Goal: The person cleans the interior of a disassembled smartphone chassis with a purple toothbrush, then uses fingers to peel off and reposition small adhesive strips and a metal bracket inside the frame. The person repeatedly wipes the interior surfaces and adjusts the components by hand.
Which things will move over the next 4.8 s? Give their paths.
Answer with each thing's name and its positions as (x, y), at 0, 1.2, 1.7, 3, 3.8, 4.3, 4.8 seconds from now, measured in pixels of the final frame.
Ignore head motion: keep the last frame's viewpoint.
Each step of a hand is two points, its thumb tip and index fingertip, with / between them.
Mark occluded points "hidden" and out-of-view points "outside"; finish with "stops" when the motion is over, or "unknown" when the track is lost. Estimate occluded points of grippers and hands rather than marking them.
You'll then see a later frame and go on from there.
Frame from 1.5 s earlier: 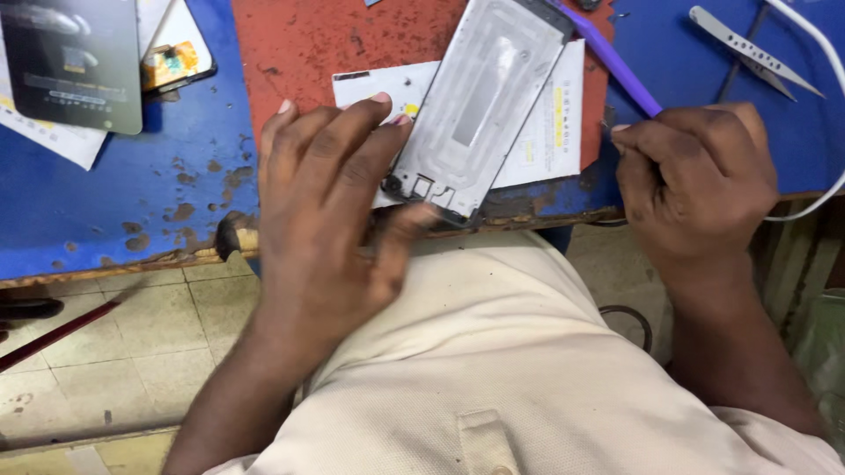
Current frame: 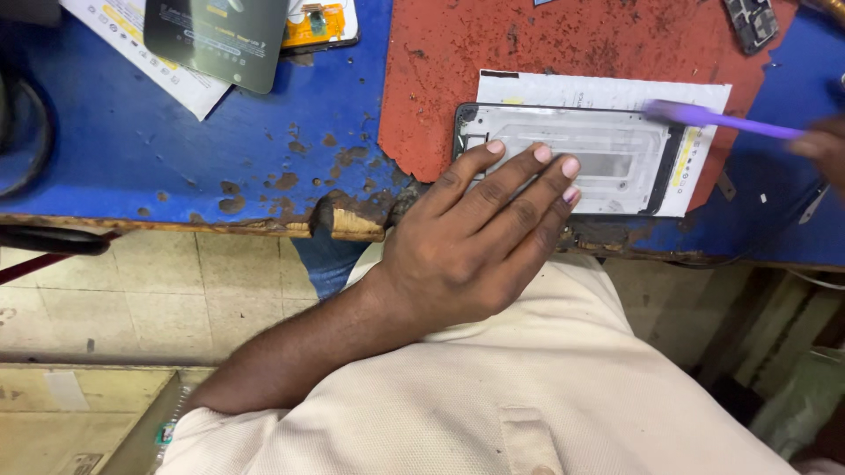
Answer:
smartphone chassis: (568, 160) (569, 157) (579, 163) (586, 164) (585, 163) (590, 163) (562, 151)
purple toothbrush: (753, 127) (810, 143) (752, 162) (588, 219) (737, 230) (719, 240) (754, 195)
left hand: (554, 224)/(563, 195) (552, 219)/(578, 181) (522, 224)/(540, 91) (515, 216)/(542, 107) (511, 217)/(544, 100) (522, 216)/(542, 92) (525, 230)/(527, 103)
right hand: (688, 121)/(699, 119) (770, 171)/(768, 172) (748, 173)/(751, 167) (650, 257)/(682, 256) (726, 233)/(731, 233) (743, 238)/(749, 230) (752, 254)/(765, 229)

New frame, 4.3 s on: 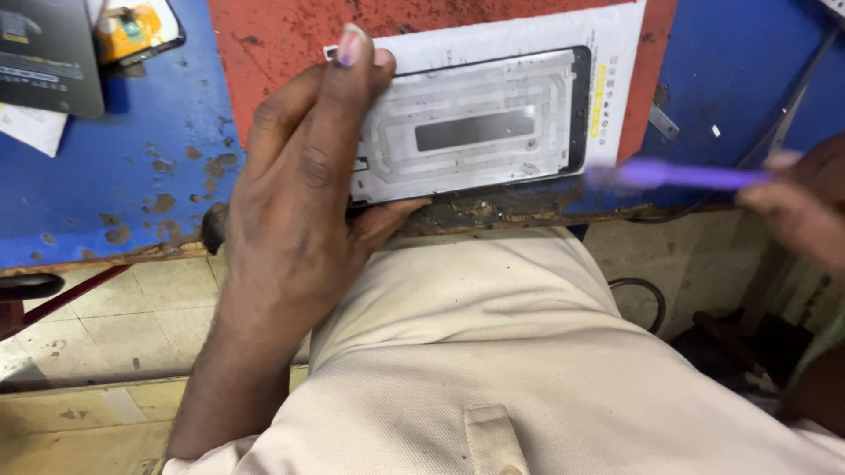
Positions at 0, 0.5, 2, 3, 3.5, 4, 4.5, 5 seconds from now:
smartphone chassis: (465, 131) (444, 120) (450, 123) (450, 125) (455, 123) (457, 127) (420, 134) (405, 144)
purple toothbrush: (713, 178) (727, 126) (631, 119) (736, 191) (525, 261) (484, 145) (548, 101) (430, 252)
left hand: (426, 199)/(346, 64) (439, 212)/(363, 77) (450, 210)/(394, 117) (445, 210)/(379, 109) (448, 208)/(369, 113) (450, 204)/(336, 136) (423, 227)/(222, 142) (414, 222)/(198, 152)
right hand: (740, 173)/(746, 162) (725, 195)/(737, 164) (654, 205)/(658, 173) (716, 243)/(713, 207) (580, 261)/(578, 224) (529, 212)/(531, 213) (600, 163)/(592, 138) (499, 237)/(473, 200)

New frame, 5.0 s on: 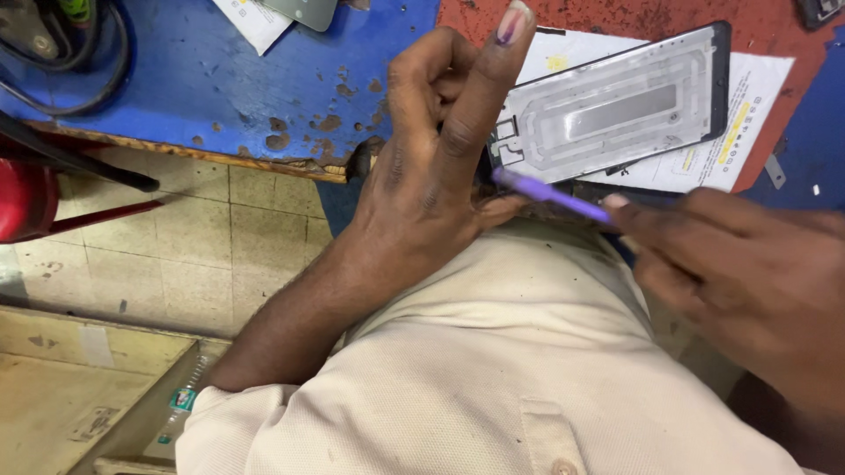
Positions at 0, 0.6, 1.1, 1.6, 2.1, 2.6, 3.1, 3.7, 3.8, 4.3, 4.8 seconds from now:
smartphone chassis: (605, 112) (616, 114) (604, 107) (604, 103) (609, 106) (614, 113) (611, 110) (584, 105) (590, 107) (642, 128) (640, 128)
purple toothbrush: (591, 211) (580, 217) (747, 106) (556, 166) (579, 189) (563, 181) (709, 156) outside stops
left hand: (534, 201)/(505, 53) (527, 200)/(502, 53) (530, 191)/(499, 55) (532, 196)/(485, 42) (522, 194)/(509, 69) (516, 188)/(530, 92) (504, 183)/(532, 78) (538, 182)/(558, 28) (539, 179)/(576, 17) (622, 197)/(701, 62) (512, 185)/(525, 195)
right hand: (621, 228)/(613, 186) (598, 233)/(582, 181) (726, 154)/(727, 127) (597, 210)/(580, 168) (631, 218)/(612, 180) (633, 210)/(606, 168) (800, 197)/(787, 161) (840, 201)/outside (793, 203)/(812, 192) (815, 198)/outside (719, 202)/(734, 203)

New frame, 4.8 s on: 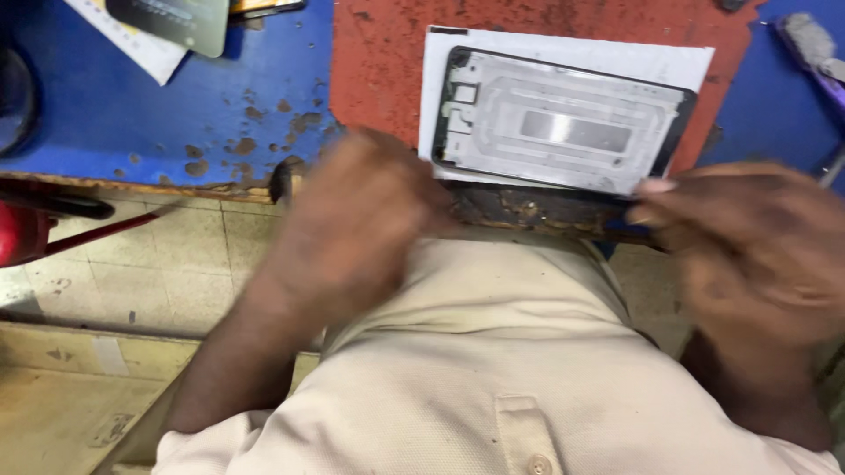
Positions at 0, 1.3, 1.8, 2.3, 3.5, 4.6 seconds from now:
smartphone chassis: (561, 127) (575, 133) (574, 131) (574, 130) (562, 129) (587, 120)
small flat metal blade: hidden (459, 87) (459, 76) (458, 83) (563, 78) (456, 99)
left hand: (426, 198)/(439, 207) (471, 193)/(490, 145) (465, 196)/(488, 148) (467, 194)/(478, 162) (469, 211)/(463, 118) (488, 211)/(471, 168)
right hand: (645, 200)/(656, 201) (507, 95)/(501, 88) (498, 92)/(507, 91) (498, 94)/(506, 100) (587, 114)/(608, 86) (488, 117)/(497, 113)

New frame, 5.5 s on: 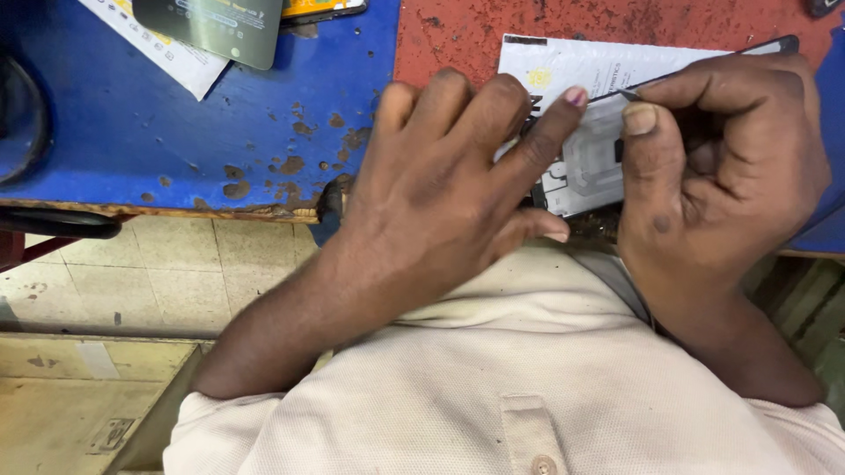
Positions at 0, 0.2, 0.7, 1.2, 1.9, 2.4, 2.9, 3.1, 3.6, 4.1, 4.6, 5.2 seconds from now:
smartphone chassis: (660, 132) (651, 139) (649, 145) (660, 138) (657, 139) (659, 140) (661, 140) (661, 141) (664, 143) (657, 146) (622, 147) (604, 152)
small flat metal blade: (630, 95) (621, 87) (653, 81) (570, 82) (553, 106) (548, 130) (540, 151) (537, 160) (529, 182) (666, 136) (631, 96) (583, 41)
left hand: (566, 236)/(567, 108) (552, 224)/(538, 128) (568, 233)/(516, 112) (551, 216)/(537, 61) (542, 202)/(548, 67) (542, 201)/(548, 64) (543, 198)/(558, 66) (549, 191)/(559, 61) (540, 190)/(562, 66) (542, 177)/(557, 35) (615, 242)/(609, 145) (592, 288)/(598, 154)
right hand: (644, 115)/(661, 115) (648, 126)/(657, 117) (657, 117)/(679, 94) (617, 100)/(618, 89) (597, 110)/(588, 102) (593, 133)/(588, 124) (582, 157)/(575, 148) (573, 160)/(568, 153) (553, 179)/(550, 167) (701, 158)/(703, 149) (710, 152)/(718, 143) (646, 72)/(648, 59)

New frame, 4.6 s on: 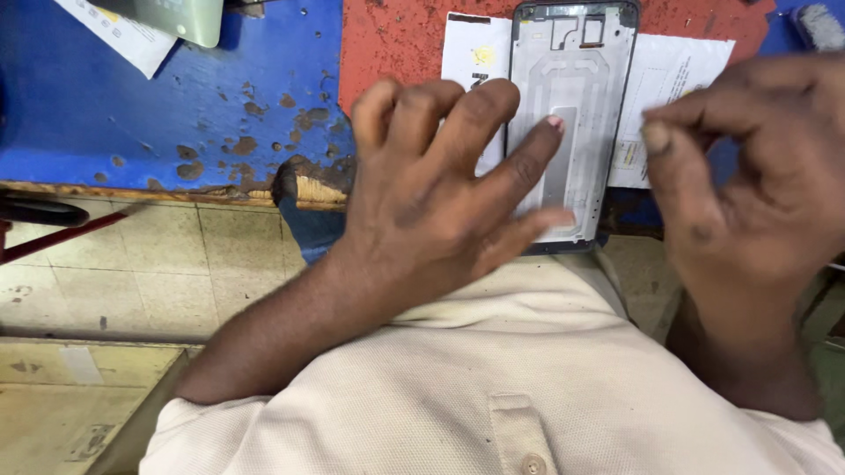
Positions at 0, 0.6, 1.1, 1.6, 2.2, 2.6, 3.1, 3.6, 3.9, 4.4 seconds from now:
smartphone chassis: (568, 127) (557, 136) (560, 136) (559, 136) (559, 136) (557, 136) (556, 135) (554, 133) (554, 133) (549, 128)
small flat metal blade: (579, 79) (527, 23) (523, 25) (526, 20) (522, 24) (524, 28) (524, 39) (523, 49) hidden hidden
left hand: (566, 223)/(554, 125) (551, 274)/(549, 137) (553, 274)/(551, 139) (552, 271)/(548, 136) (549, 275)/(549, 137) (549, 275)/(550, 135) (549, 273)/(549, 132) (549, 273)/(547, 133) (546, 270)/(533, 142) (553, 260)/(499, 172)
right hand: (655, 132)/(662, 123) (587, 52)/(588, 39) (589, 36)/(581, 26) (588, 36)/(577, 31) (579, 40)/(564, 40) (575, 40)/(556, 43) (575, 51)/(558, 51) (581, 62)/(561, 53) (572, 71)/(560, 63) (581, 95)/(563, 86)

